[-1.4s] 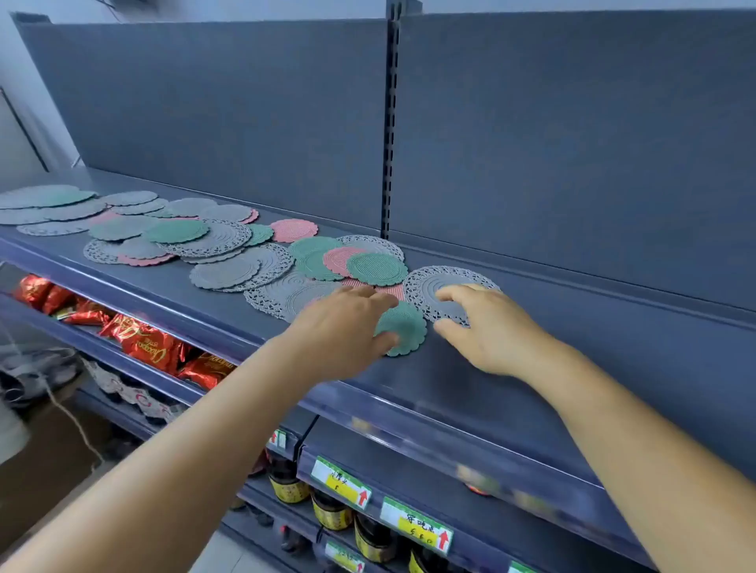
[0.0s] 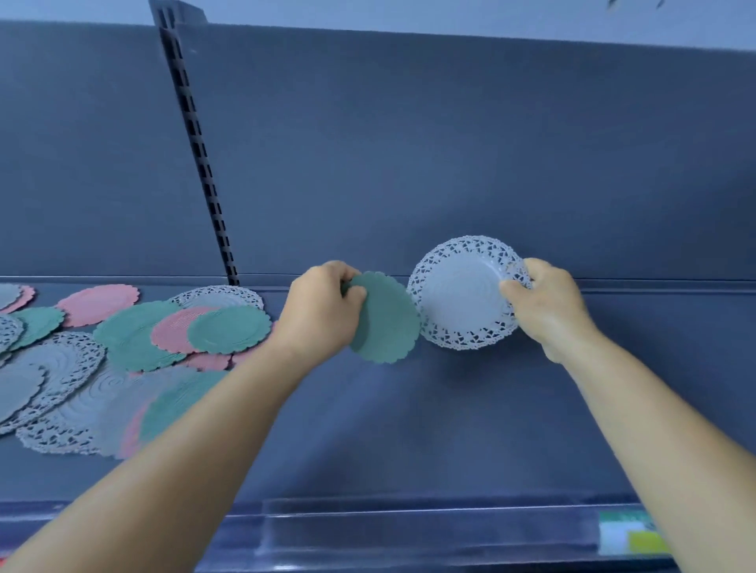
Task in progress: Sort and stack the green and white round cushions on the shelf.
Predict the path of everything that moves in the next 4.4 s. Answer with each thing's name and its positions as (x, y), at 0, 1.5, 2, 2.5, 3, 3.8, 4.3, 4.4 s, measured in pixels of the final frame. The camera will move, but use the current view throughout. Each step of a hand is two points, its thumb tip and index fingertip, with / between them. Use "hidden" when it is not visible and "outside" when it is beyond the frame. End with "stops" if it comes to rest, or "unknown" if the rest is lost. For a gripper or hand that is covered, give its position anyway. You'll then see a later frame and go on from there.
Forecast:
green scalloped round mat: (380, 317) (408, 328) (408, 328) hidden hidden hidden hidden hidden
white lace-edged round mat: (468, 292) (511, 326) stops
green scalloped round mat: (229, 330) (229, 330) (228, 327) (264, 299) (400, 318) (407, 325) (401, 327) (401, 327)
pink scalloped round mat: (246, 356) (246, 356) (262, 348) (317, 340) (508, 376) (527, 407) (553, 407) (553, 407)
left hand: (354, 281)/(364, 282) (230, 327)/(222, 295) (231, 338)/(223, 286) (243, 285)/(243, 291) (373, 304)/(376, 309) (377, 308)/(375, 294) (333, 334)/(319, 308) (290, 340)/(276, 309)
right hand: (510, 282)/(505, 284) (280, 326)/(289, 291) (266, 352)/(297, 314) (349, 307)/(342, 311) (543, 346)/(527, 342) (532, 377)/(517, 363) (383, 353)/(378, 326) (339, 353)/(337, 321)

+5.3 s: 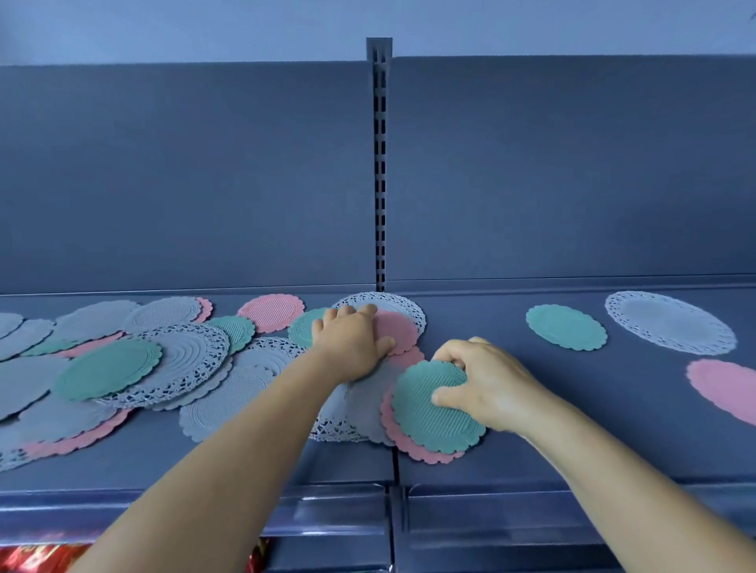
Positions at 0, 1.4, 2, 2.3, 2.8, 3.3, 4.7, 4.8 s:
green scalloped round mat: (435, 405) (568, 325) stops
pink scalloped round mat: (392, 332) (510, 321) (696, 381) (703, 398) (733, 395) (733, 395) (733, 395) hidden
pink scalloped round mat: (410, 444) (410, 444) (410, 444) (410, 444) (410, 444) (410, 444) (649, 368) (711, 365)
green scalloped round mat: (307, 331) (307, 331) (307, 331) (307, 331) (307, 331) (307, 331) (520, 326) (556, 328)
left hand: (391, 337)/(371, 309) (508, 306)/(507, 303) (707, 365)/(687, 335) (720, 386)/(713, 386) (633, 369)/(597, 334) (367, 366)/(355, 328) (511, 313)/(505, 315) (548, 315)/(544, 314)
right hand: (428, 390)/(429, 359) (585, 315)/(575, 317) outside/(753, 340) outside/(754, 374) (655, 354)/(636, 316) (400, 357)/(403, 317) (669, 335)/(645, 328) (730, 334)/(702, 325)

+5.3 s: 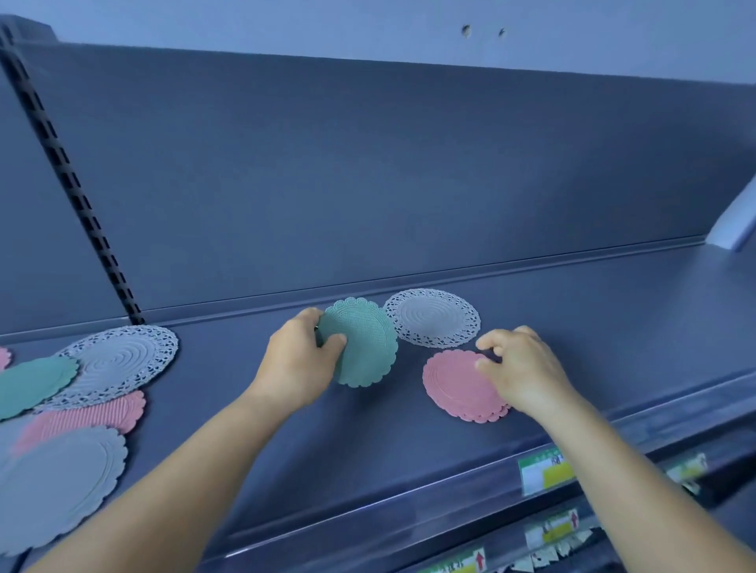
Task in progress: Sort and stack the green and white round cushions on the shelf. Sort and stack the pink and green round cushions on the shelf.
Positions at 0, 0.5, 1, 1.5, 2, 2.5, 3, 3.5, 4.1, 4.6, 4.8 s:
green scalloped round mat: (357, 341) (336, 324) (334, 337) (341, 333) (341, 333) (341, 333) (341, 333) (341, 333) hidden hidden hidden
green scalloped round mat: (26, 385) (26, 385) (26, 385) (26, 385) (26, 385) (40, 384) (63, 360) (264, 344) (324, 338) (330, 337) (314, 338)
grey scalloped round mat: (53, 487) (53, 487) (53, 487) (53, 487) (53, 487) (36, 490) (83, 465) (336, 417) (352, 425) stops
left hand: (337, 331)/(337, 331) (317, 315)/(307, 298) (309, 331)/(301, 333) (125, 379)/(128, 345) outside/(15, 388) outside/(14, 362) (11, 345)/outside (232, 332)/(233, 338) (304, 330)/(297, 327) (303, 333)/(301, 338) (289, 336)/(280, 314)
right hand: (481, 359)/(477, 347) (361, 321)/(358, 293) (352, 322)/(343, 315) (154, 371)/(161, 312) (29, 470)/(54, 415) (57, 447)/(45, 432) (131, 404)/(124, 408) (360, 364)/(349, 372) (349, 332)/(347, 303) (345, 326)/(347, 318) (314, 326)/(315, 304)

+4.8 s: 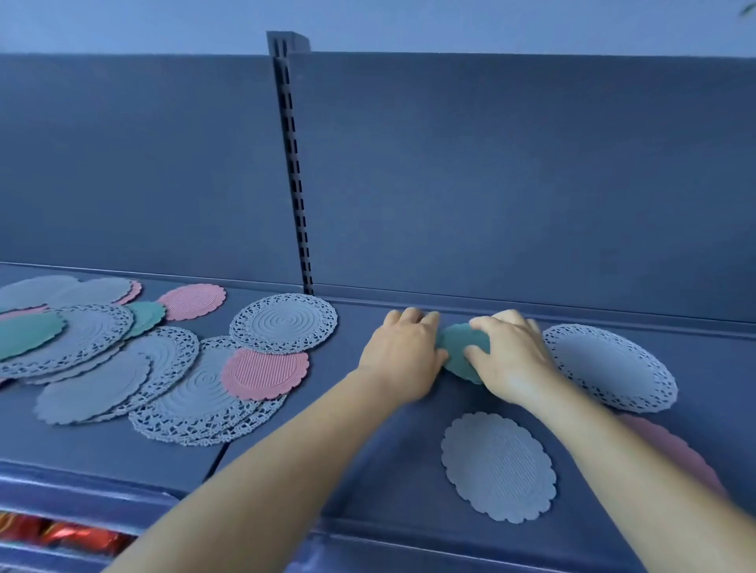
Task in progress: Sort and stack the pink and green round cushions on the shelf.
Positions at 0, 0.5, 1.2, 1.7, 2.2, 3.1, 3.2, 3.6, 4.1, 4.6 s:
white lace-edged round mat: (283, 323) (283, 323) (282, 322) (278, 309) (321, 287) (546, 329) (557, 335) (611, 345) (603, 363) (580, 355)
pink scalloped round mat: (265, 371) (265, 371) (265, 373) (256, 372) (319, 369) (663, 470) (662, 471) (670, 475) stops
left hand: (440, 342)/(433, 317) (247, 335)/(241, 310) (260, 325)/(246, 297) (241, 310)/(236, 311) (274, 289)/(283, 288) (490, 321)/(494, 328) (501, 327)/(507, 332) (559, 337)/(559, 334) (561, 355)/(548, 353) (525, 343)/(507, 325)
right hand: (466, 339)/(469, 315) (287, 335)/(303, 303) (243, 369)/(279, 334) (281, 374)/(287, 371) (355, 339)/(346, 347) (694, 442)/(675, 440) (678, 444)/(671, 430) (674, 372)/(677, 344) (661, 376)/(681, 384) (573, 339)/(575, 301)

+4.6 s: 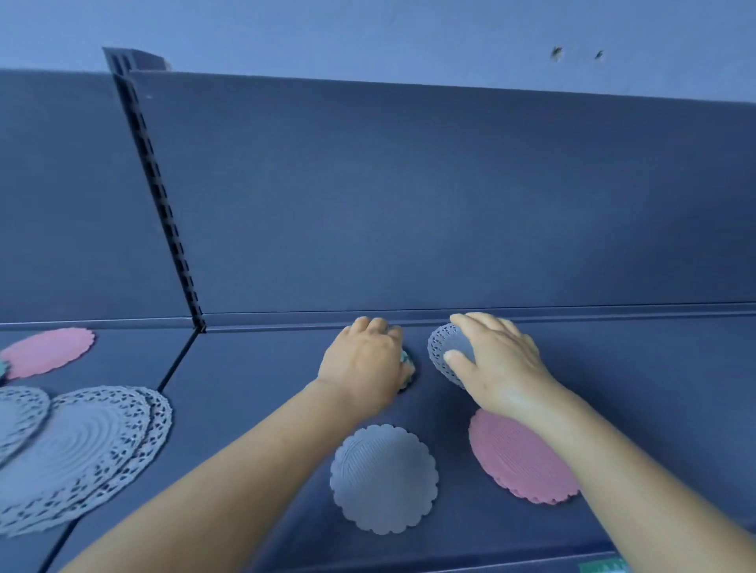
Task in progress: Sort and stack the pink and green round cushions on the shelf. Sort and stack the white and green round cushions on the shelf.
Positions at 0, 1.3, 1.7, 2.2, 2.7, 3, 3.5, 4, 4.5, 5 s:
white lace-edged round mat: (73, 451) (73, 451) (94, 450) (114, 446) (311, 382) (379, 353) (434, 338) (489, 347) (474, 354) (474, 354)
white lace-edged round mat: (151, 435) (151, 435) (136, 486) (172, 466) (400, 391) (478, 350) (502, 354) (494, 393) hidden hidden
left hand: (410, 350)/(396, 334) (24, 450)/(49, 408) (67, 448)/(94, 374) (101, 386)/(113, 364) (285, 325)/(281, 332) (342, 308)/(351, 311) (394, 304)/(400, 311) (449, 336)/(446, 316) (431, 324)/(422, 314) (223, 364)/(223, 331)
right hand: (448, 342)/(451, 305) (47, 459)/(138, 381) (87, 457)/(168, 410) (191, 407)/(177, 419) (443, 375)/(423, 373) (535, 343)/(515, 341) (529, 339)/(529, 351) (525, 334)/(524, 316) (474, 331)/(477, 308) (239, 364)/(264, 321)

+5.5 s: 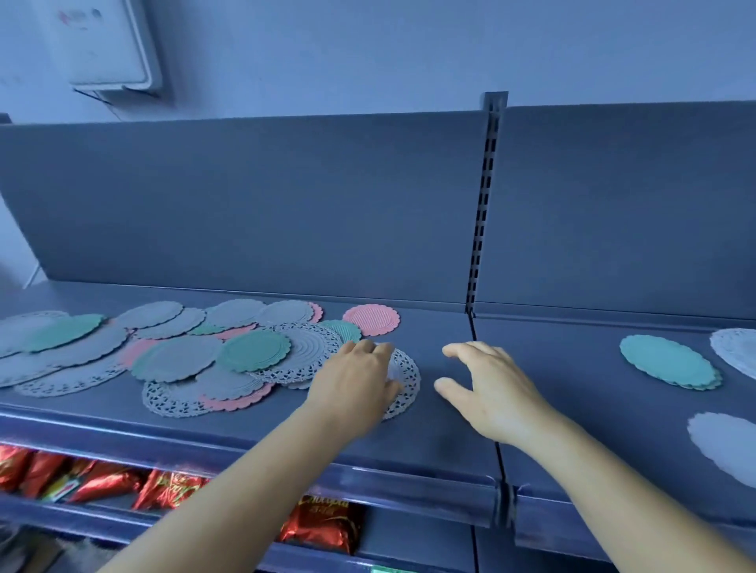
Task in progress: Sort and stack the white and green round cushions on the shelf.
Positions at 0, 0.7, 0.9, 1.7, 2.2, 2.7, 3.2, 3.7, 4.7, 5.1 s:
grey scalloped round mat: (355, 390) (355, 390) (355, 389) (465, 401) (621, 389) (746, 447) (738, 455) stops
white lace-edged round mat: (396, 380) (375, 373) (374, 371) (501, 380) (696, 381) outside outside outside outside outside
left hand: (398, 371)/(391, 339) (366, 399)/(356, 362) (371, 399)/(365, 362) (457, 377)/(463, 352) (599, 353)/(603, 355) (731, 408)/(723, 402) outside/(724, 317) (728, 356)/(732, 358) (486, 372)/(476, 343) (364, 379)/(362, 343)
right hand: (434, 371)/(439, 339) (380, 378)/(398, 347) (388, 371)/(394, 361) (531, 378)/(530, 374) (755, 373)/(741, 368) outside outside outside (528, 376)/(528, 332) (411, 380)/(416, 341)

